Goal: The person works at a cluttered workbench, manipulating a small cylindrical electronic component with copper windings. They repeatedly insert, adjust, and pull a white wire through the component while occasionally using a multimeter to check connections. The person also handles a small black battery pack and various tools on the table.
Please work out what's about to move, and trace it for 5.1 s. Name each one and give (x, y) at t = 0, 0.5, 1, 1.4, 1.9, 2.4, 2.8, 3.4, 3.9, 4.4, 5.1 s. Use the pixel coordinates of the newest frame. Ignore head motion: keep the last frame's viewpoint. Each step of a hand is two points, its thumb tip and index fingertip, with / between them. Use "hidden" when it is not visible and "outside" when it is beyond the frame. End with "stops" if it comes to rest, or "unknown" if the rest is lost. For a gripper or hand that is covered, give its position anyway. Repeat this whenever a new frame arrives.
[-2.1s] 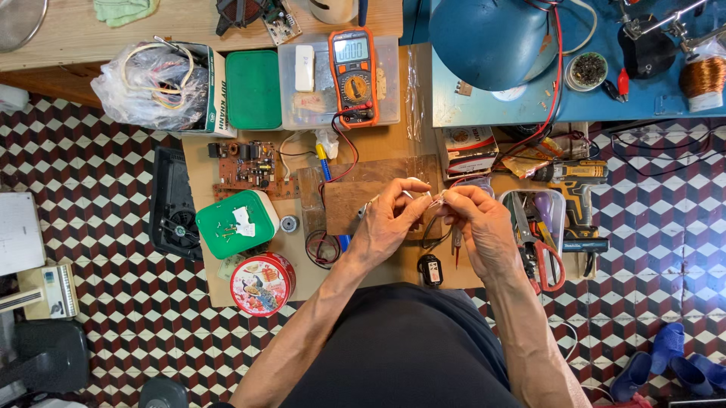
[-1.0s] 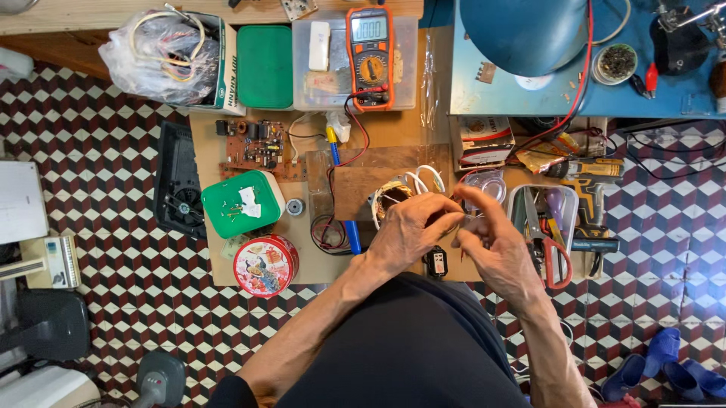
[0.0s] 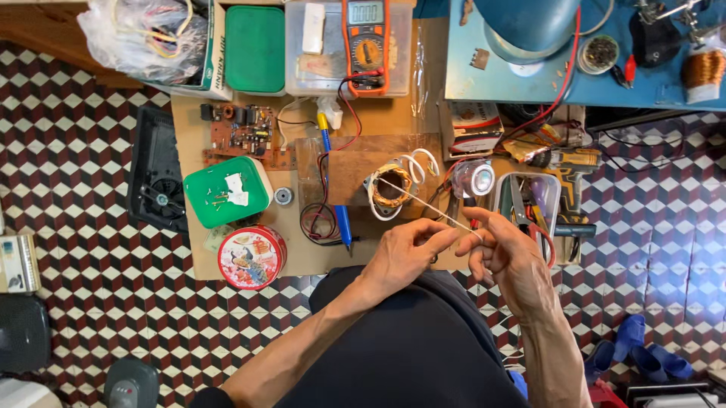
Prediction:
thin white binding string: (437, 212) (465, 221) (435, 211) (442, 236) (441, 230) (425, 247) (408, 252) (403, 242) (406, 230) (412, 222) (416, 216)
left hand: (450, 234)/(452, 230) (448, 212)/(465, 213) (451, 224)/(464, 219) (434, 238)/(447, 234) (441, 270)/(462, 264) (428, 273)/(427, 263) (411, 283)/(404, 273) (406, 265)/(404, 250) (410, 255)/(404, 244) (413, 243)/(413, 231) (418, 241)/(416, 224)
right hand: (501, 218)/(467, 213) (507, 240)/(497, 222) (487, 233)/(466, 227) (499, 223)/(490, 217) (473, 272)/(468, 260) (445, 281)/(445, 273) (420, 263)/(414, 257) (416, 253)/(407, 246) (423, 236)/(417, 226) (429, 227)/(424, 233) (431, 221)/(423, 221)

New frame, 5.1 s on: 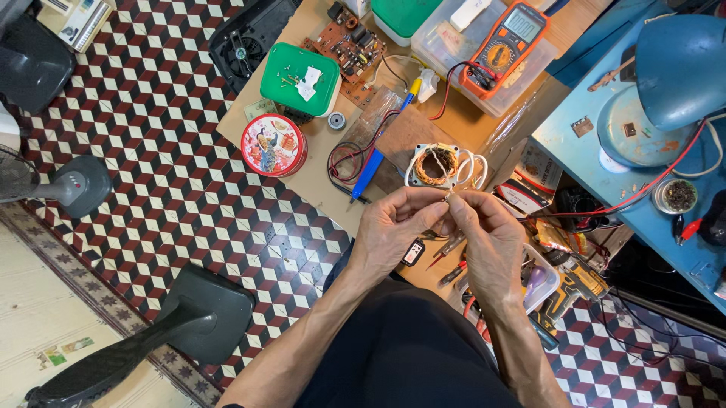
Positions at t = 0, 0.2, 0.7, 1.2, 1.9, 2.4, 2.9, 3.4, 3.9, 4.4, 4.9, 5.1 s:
thin white binding string: (449, 190) (448, 190) (447, 192) (458, 190) (450, 192) (442, 202) (440, 186) (447, 176) (408, 152) (405, 157) (410, 166) (413, 165)
left hand: (435, 208)/(443, 198) (435, 202)/(440, 197) (431, 201)/(435, 195) (440, 211)/(439, 171) (447, 221)/(453, 210) (418, 223)/(414, 215) (425, 165)/(412, 145) (402, 144)/(401, 148) (395, 165)/(407, 163) (390, 160)/(397, 169) (396, 164)/(397, 176) (398, 164)/(400, 175)
right hand: (458, 204)/(449, 203) (456, 203)/(446, 201) (450, 210)/(448, 202) (464, 204)/(459, 197) (460, 206)/(465, 176) (441, 217)/(441, 198) (445, 202)/(444, 200) (457, 200)/(456, 195) (407, 165)/(406, 158) (412, 184)/(422, 160) (418, 174)/(407, 165) (425, 172)/(417, 169)

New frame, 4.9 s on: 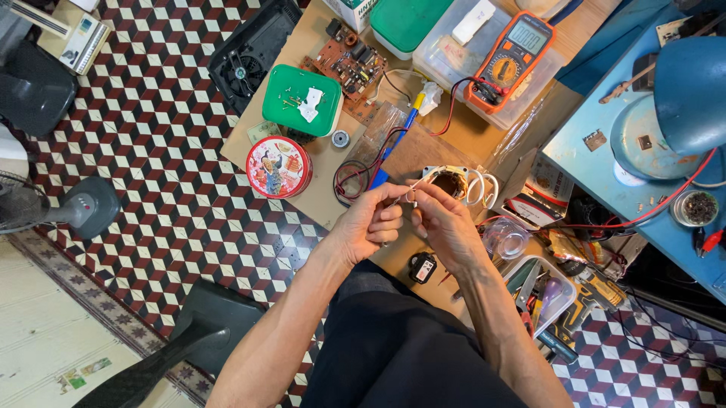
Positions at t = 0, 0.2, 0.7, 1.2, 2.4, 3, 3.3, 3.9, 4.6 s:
motor stator with copper windings and white leads: (447, 185) (447, 185) (447, 185) (447, 185) (447, 185) (447, 185) (447, 185) (447, 185) (424, 177)
thin white binding string: (414, 188) (417, 186) (421, 185) (419, 189) (416, 198) (416, 203) (416, 203) (406, 202) (383, 140)
left hand: (400, 186)/(401, 198) (402, 187)/(404, 198) (405, 187)/(411, 191) (407, 196)/(412, 201) (413, 209)/(410, 200) (413, 209)/(409, 201) (412, 210)/(407, 202) (392, 217)/(388, 216) (358, 130)/(364, 146)
right hand: (423, 196)/(411, 186) (429, 193)/(422, 190) (431, 199)/(427, 197) (426, 201)/(418, 194) (434, 193)/(425, 194) (452, 193)/(444, 193) (461, 194)/(453, 195) (445, 207)/(434, 204) (408, 195)/(420, 199)

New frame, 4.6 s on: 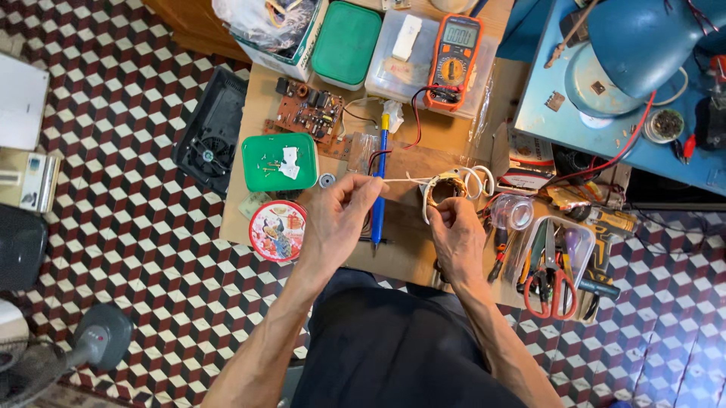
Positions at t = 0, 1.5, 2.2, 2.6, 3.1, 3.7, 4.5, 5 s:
motor stator with copper windings and white leads: (446, 193) (440, 189) (447, 198) (451, 193) (432, 180) (442, 178) stops
thin white binding string: (402, 180) (381, 208) (400, 227) (417, 230) (475, 204) (468, 200) (462, 198) (448, 204)
left hand: (378, 183)/(384, 191) (427, 182)/(437, 159) (415, 214)/(447, 233) (412, 200)/(456, 207) (449, 211)/(437, 162) (433, 215)/(439, 179) (439, 209)/(439, 192) (439, 207)/(438, 193)
right hand: (430, 209)/(441, 207) (369, 217)/(358, 225) (384, 243)/(377, 250) (408, 253)/(397, 256) (492, 211)/(479, 209) (470, 220)/(488, 196) (461, 201)/(472, 188) (453, 213)/(455, 214)

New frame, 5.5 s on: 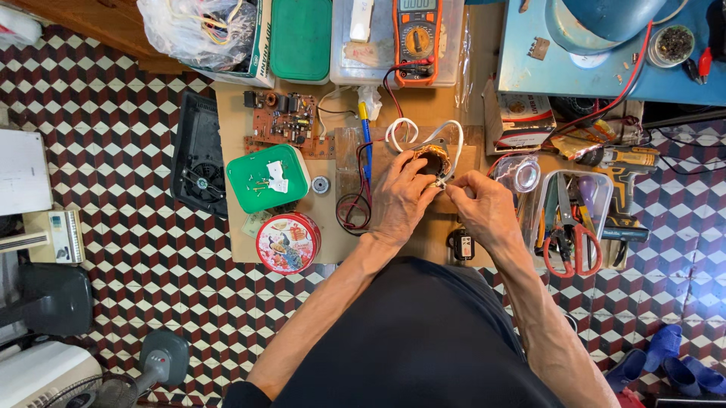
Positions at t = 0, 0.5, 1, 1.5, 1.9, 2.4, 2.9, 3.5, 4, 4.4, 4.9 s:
right hand: (452, 190)/(455, 193) (447, 185)/(447, 192) (463, 191)/(459, 195) (479, 168)/(475, 184) (463, 167)/(464, 187) (469, 170)/(469, 195) (469, 167)/(468, 192) (447, 185)/(446, 194) (446, 181)/(450, 190) (445, 183)/(449, 189) (447, 190)/(444, 196)

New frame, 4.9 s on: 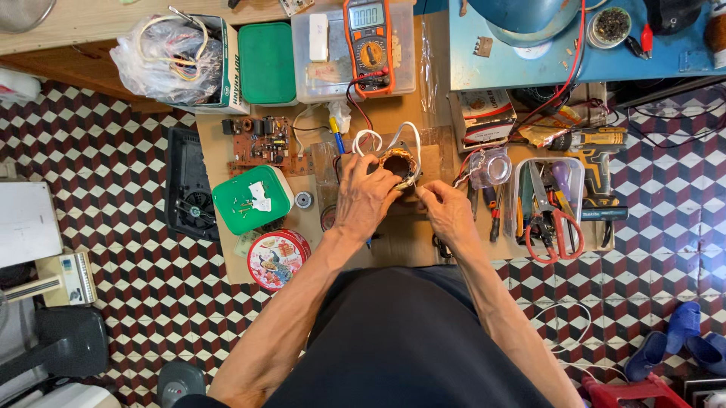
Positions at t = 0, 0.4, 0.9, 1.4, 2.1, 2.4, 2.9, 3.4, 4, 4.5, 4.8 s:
motor stator with copper windings and white leads: (397, 168) (399, 167) (400, 165) (412, 165) (411, 167) (408, 167) (405, 171) (396, 171) stops
thin white binding string: (415, 186) (412, 188) (415, 178) (414, 163) (415, 164) (411, 163) (411, 169) (417, 181) stops
left hand: (399, 194)/(399, 176) (401, 195)/(401, 179) (406, 185)/(402, 173) (406, 177)/(409, 169) (403, 192)/(407, 168) (402, 192)/(406, 170) (403, 194)/(402, 172) (397, 204)/(400, 180) (410, 192)/(403, 180) stops
right hand: (420, 189)/(419, 195) (412, 192)/(409, 200) (421, 182)/(414, 192) (422, 171)/(417, 174) (421, 168)/(417, 173) (419, 170)/(414, 173) (418, 177)/(412, 176) (425, 183)/(419, 197) (419, 185)/(419, 201) stops

